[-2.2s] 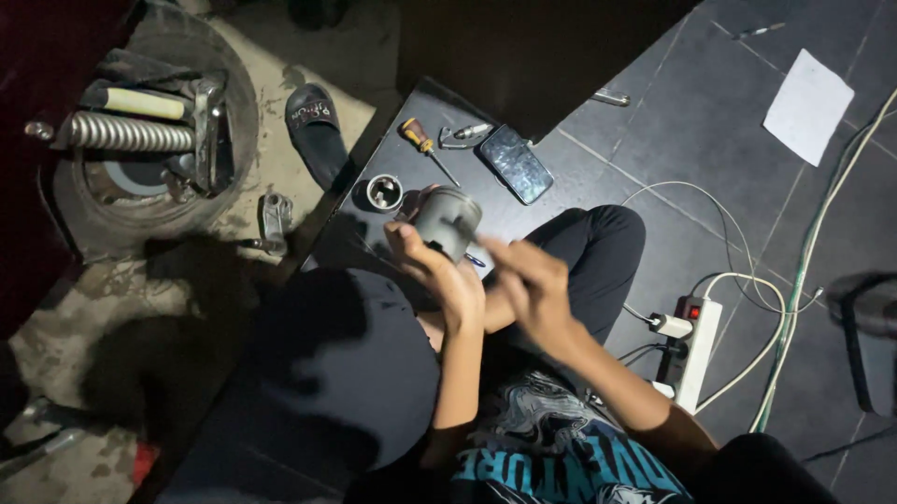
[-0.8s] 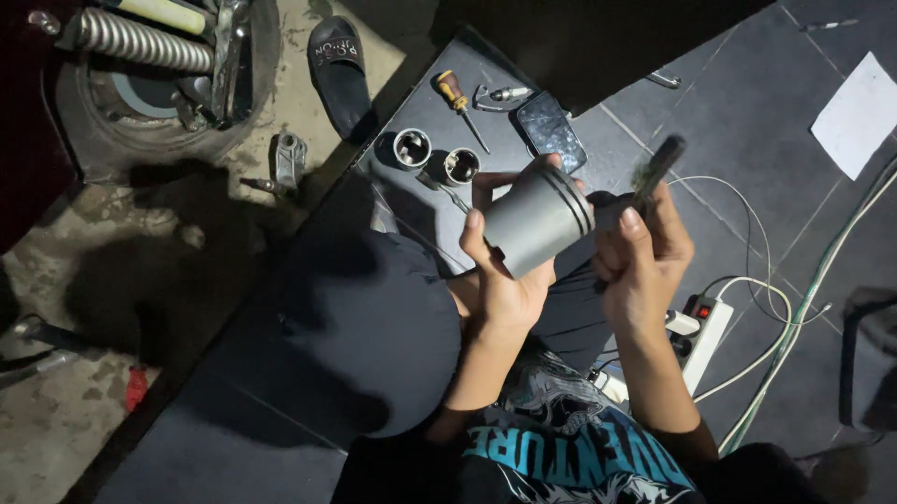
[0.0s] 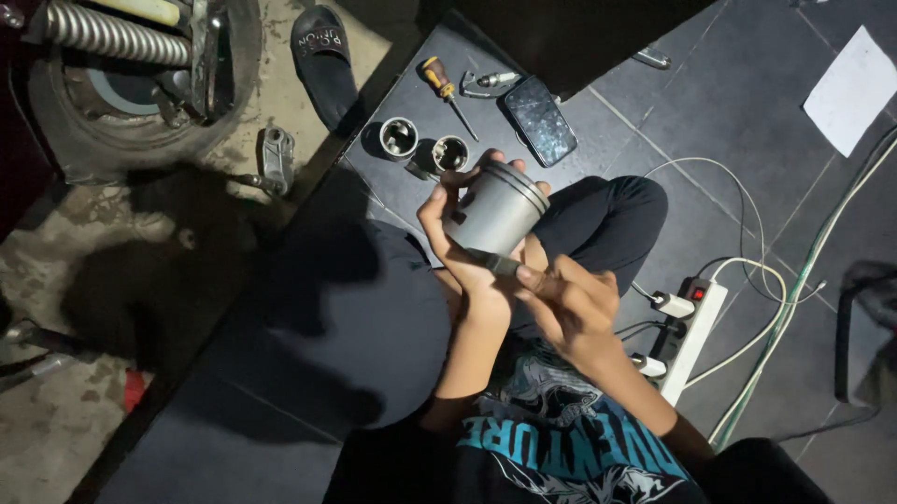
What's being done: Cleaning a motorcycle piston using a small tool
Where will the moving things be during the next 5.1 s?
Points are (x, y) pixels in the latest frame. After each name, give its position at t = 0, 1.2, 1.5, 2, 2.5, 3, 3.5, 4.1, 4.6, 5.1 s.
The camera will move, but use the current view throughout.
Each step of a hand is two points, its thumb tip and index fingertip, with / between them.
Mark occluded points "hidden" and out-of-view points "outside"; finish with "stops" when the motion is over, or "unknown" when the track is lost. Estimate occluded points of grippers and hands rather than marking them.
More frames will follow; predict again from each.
gray metal piston: (496, 211) (481, 204) (490, 207) (476, 206) (482, 202) (485, 196) (482, 198) (492, 196) (480, 191) (479, 192)
small dark flat scraping tool: (496, 263) (458, 254) (489, 237) (511, 198) (495, 220) (488, 226) (516, 186) (523, 184) (487, 227) (496, 208)
left hand: (441, 184)/(473, 188) (431, 160)/(446, 159) (442, 153)/(455, 149) (417, 179)/(439, 174) (431, 157)/(447, 163) (417, 166)/(450, 168) (426, 164)/(445, 170) (439, 154)/(465, 169) (427, 124)/(448, 144) (427, 140)/(443, 148)
right hand: (522, 286)/(521, 277) (477, 269)/(480, 271) (513, 262)/(512, 249) (525, 224)/(531, 229) (513, 241)/(519, 241) (505, 245)/(507, 249) (528, 213)/(532, 209) (533, 211)/(539, 207) (505, 247)/(506, 249) (510, 232)/(511, 227)

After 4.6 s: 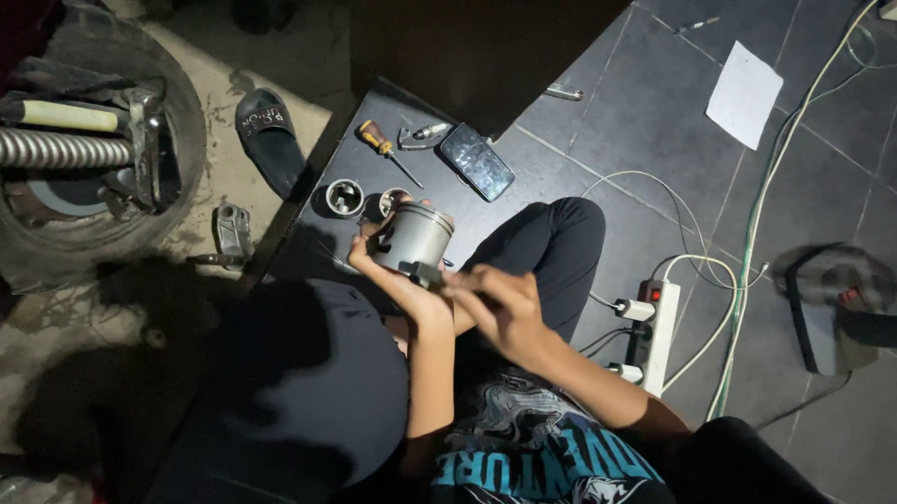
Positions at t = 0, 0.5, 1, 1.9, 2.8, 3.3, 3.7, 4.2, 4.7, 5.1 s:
small dark flat scraping tool: (425, 273) (428, 255) (445, 223) (443, 237) (436, 255) (448, 237) (435, 258) (452, 230) (433, 264) (456, 224)
left hand: (350, 192)/(379, 203) (354, 205)/(376, 208) (358, 214)/(381, 212) (357, 215)/(379, 211) (360, 216)/(382, 212) (366, 215)/(388, 206) (358, 207)/(385, 199) (367, 215)/(388, 216) (361, 208)/(378, 208) (367, 220)/(396, 218)
right hand: (444, 288)/(446, 290) (445, 273)/(446, 269) (460, 243)/(461, 237) (459, 261)/(462, 256) (453, 266)/(454, 270) (462, 254)/(464, 250) (447, 274)/(450, 271) (464, 248)/(467, 240) (447, 279)/(449, 272) (469, 243)/(470, 235)

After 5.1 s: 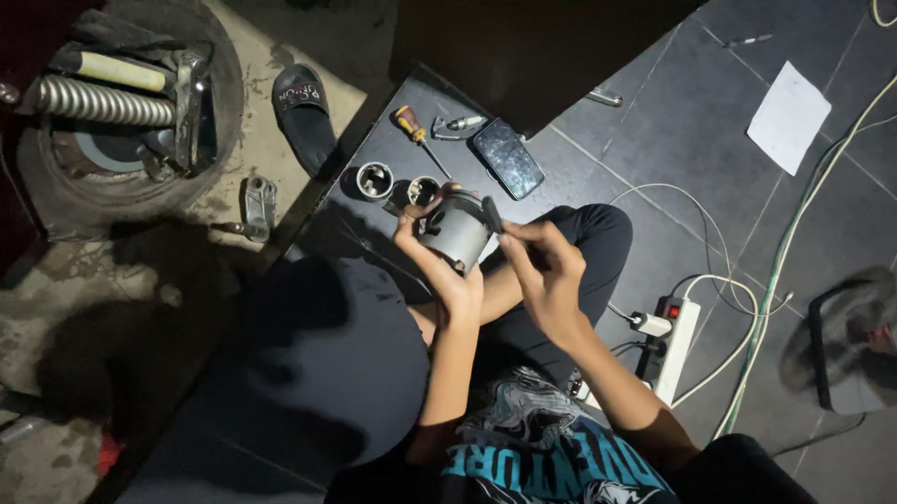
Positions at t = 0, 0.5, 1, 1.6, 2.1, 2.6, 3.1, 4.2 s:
small dark flat scraping tool: (492, 216) (482, 222) (473, 239) (478, 232) (459, 258) (467, 245) (489, 214) (488, 215)
left hand: (404, 202)/(432, 203) (408, 188)/(425, 189) (400, 193)/(417, 198) (404, 198)/(422, 200) (406, 181)/(425, 177) (407, 183)/(427, 179) (404, 197)/(417, 194) (409, 189)/(425, 191)
right hand: (502, 236)/(505, 228) (493, 241)/(497, 237) (483, 257)/(489, 255) (490, 251)/(494, 249) (472, 276)/(474, 271) (478, 265)/(484, 264) (499, 235)/(508, 235) (501, 234)/(503, 228)

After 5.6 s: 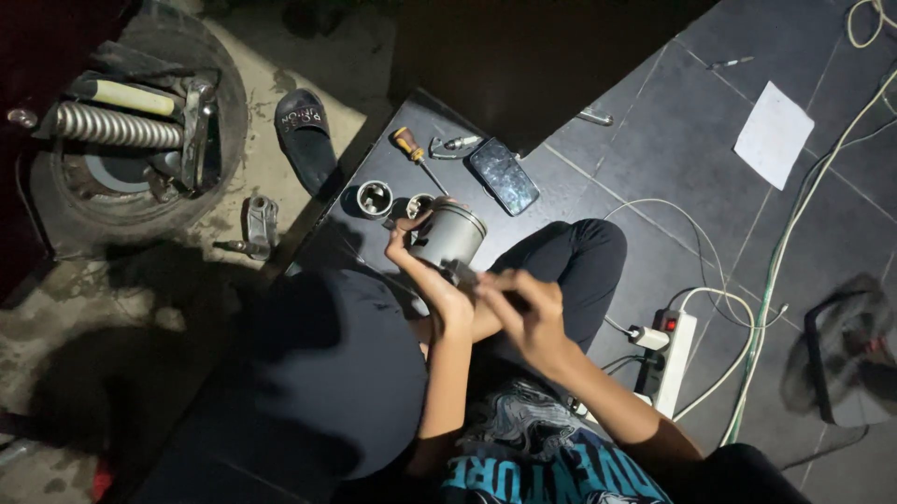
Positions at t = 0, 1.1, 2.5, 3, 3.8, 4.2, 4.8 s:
gray metal piston: (447, 238) (448, 243) (455, 235) (437, 245) (452, 239) (440, 243) (428, 247)
small dark flat scraping tool: (462, 274) (466, 261) (504, 224) (460, 282) (470, 300) (485, 258) (474, 257)
left hand: (399, 211)/(415, 215) (395, 215)/(422, 212) (405, 199)/(443, 200) (393, 216)/(418, 209) (395, 228)/(430, 219) (399, 214)/(426, 208) (387, 219)/(418, 206)
right hand: (475, 290)/(475, 286) (475, 281)/(479, 270) (515, 242)/(517, 240) (470, 296)/(477, 287) (485, 313)/(491, 305) (498, 269)/(500, 276) (487, 274)/(493, 274)

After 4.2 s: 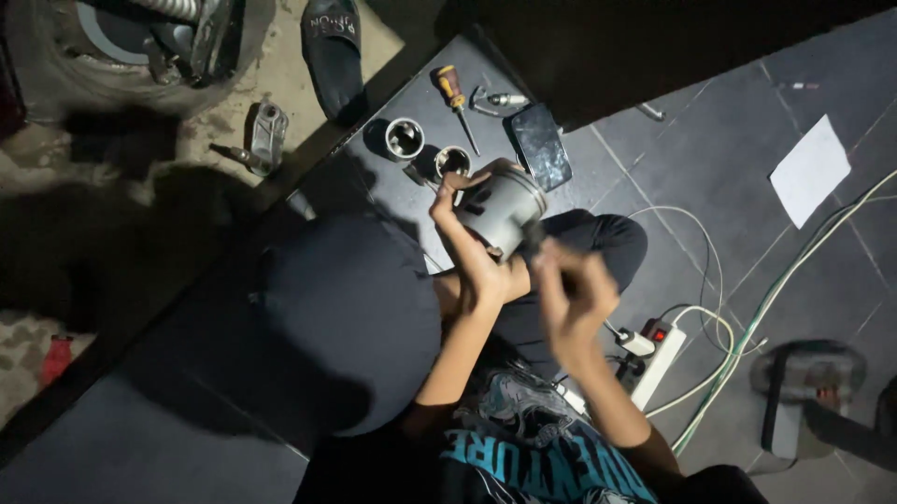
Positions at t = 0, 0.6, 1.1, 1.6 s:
small dark flat scraping tool: (531, 235) (518, 230) (538, 210) (524, 221)
left hand: (463, 165)/(492, 165) (446, 167)/(483, 161) (457, 171)/(491, 164) (441, 187)/(474, 173)
right hand: (542, 250)/(543, 258) (529, 252)/(534, 253) (546, 232)/(546, 234) (534, 250)/(537, 247)

